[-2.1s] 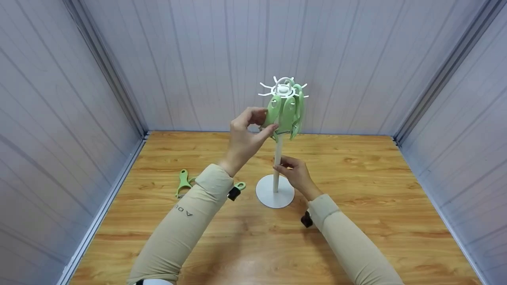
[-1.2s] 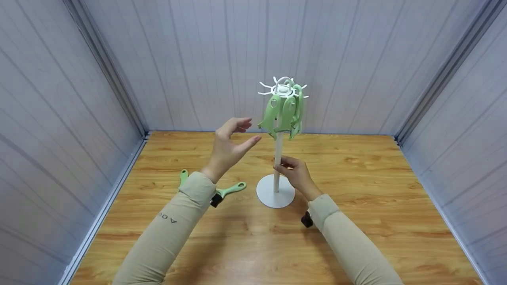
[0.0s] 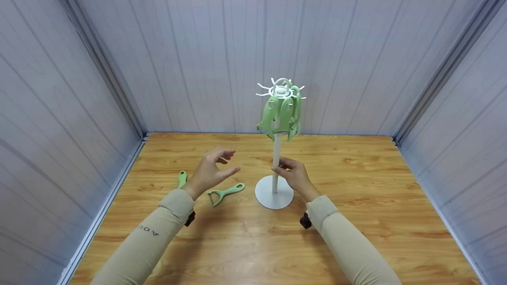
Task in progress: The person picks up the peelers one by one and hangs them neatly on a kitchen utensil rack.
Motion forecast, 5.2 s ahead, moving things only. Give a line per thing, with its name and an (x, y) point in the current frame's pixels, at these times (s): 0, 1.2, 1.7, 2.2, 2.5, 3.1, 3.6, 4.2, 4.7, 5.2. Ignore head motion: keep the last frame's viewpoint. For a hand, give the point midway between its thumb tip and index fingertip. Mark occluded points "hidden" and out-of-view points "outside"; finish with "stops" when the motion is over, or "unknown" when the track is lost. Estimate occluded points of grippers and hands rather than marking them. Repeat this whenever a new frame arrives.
light green peeler: (227, 192) (227, 192) (227, 192) (227, 192) (231, 191) (231, 190) (231, 186) (234, 174) (236, 167) (235, 157)
left hand: (235, 160) (232, 183) (230, 184) (230, 184) (231, 186) (229, 192) (231, 185) (234, 174) (235, 166) (235, 156)

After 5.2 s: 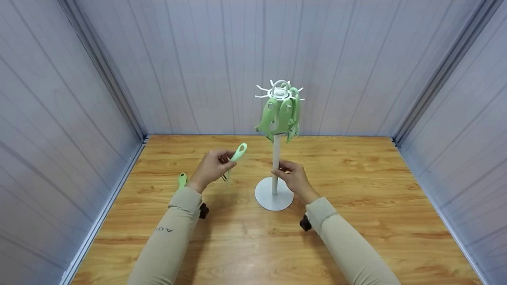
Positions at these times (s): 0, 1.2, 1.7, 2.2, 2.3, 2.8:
light green peeler: (234, 159) (235, 134) (239, 122) (242, 113) (244, 112) (255, 112)
left hand: (235, 158) (236, 133) (239, 121) (242, 112) (244, 111) (254, 110)

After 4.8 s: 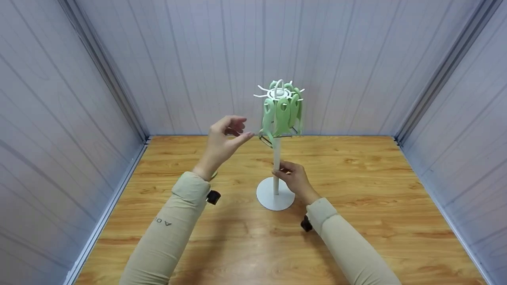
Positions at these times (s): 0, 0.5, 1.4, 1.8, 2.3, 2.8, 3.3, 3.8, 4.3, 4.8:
left hand: (247, 126) (230, 134) (216, 151) (216, 159) (216, 168) (210, 173) (206, 171) (207, 168) (206, 171) (205, 176)

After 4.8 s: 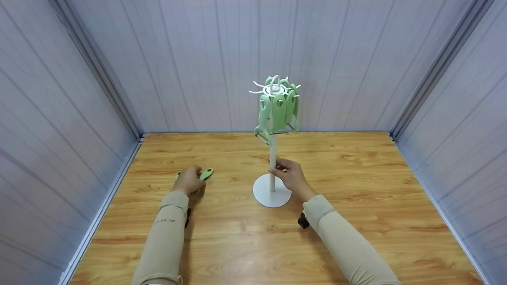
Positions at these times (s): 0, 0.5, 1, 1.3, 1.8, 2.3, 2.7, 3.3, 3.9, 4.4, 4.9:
light green peeler: (202, 177) (206, 180) (210, 175) (210, 173) (210, 173) (213, 167) (218, 160) (221, 146) (226, 135) (230, 123) (232, 113)
left hand: (201, 174) (206, 178) (212, 170) (212, 169) (210, 170) (215, 165) (220, 158) (223, 144) (229, 132) (231, 121) (234, 110)

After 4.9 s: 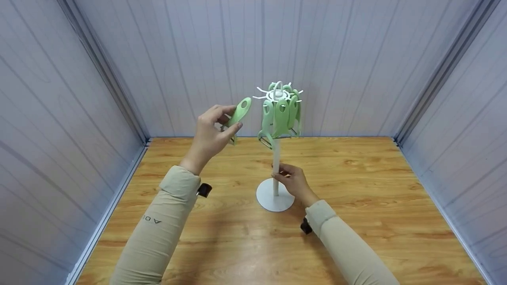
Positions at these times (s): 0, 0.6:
light green peeler: (236, 117) (244, 111)

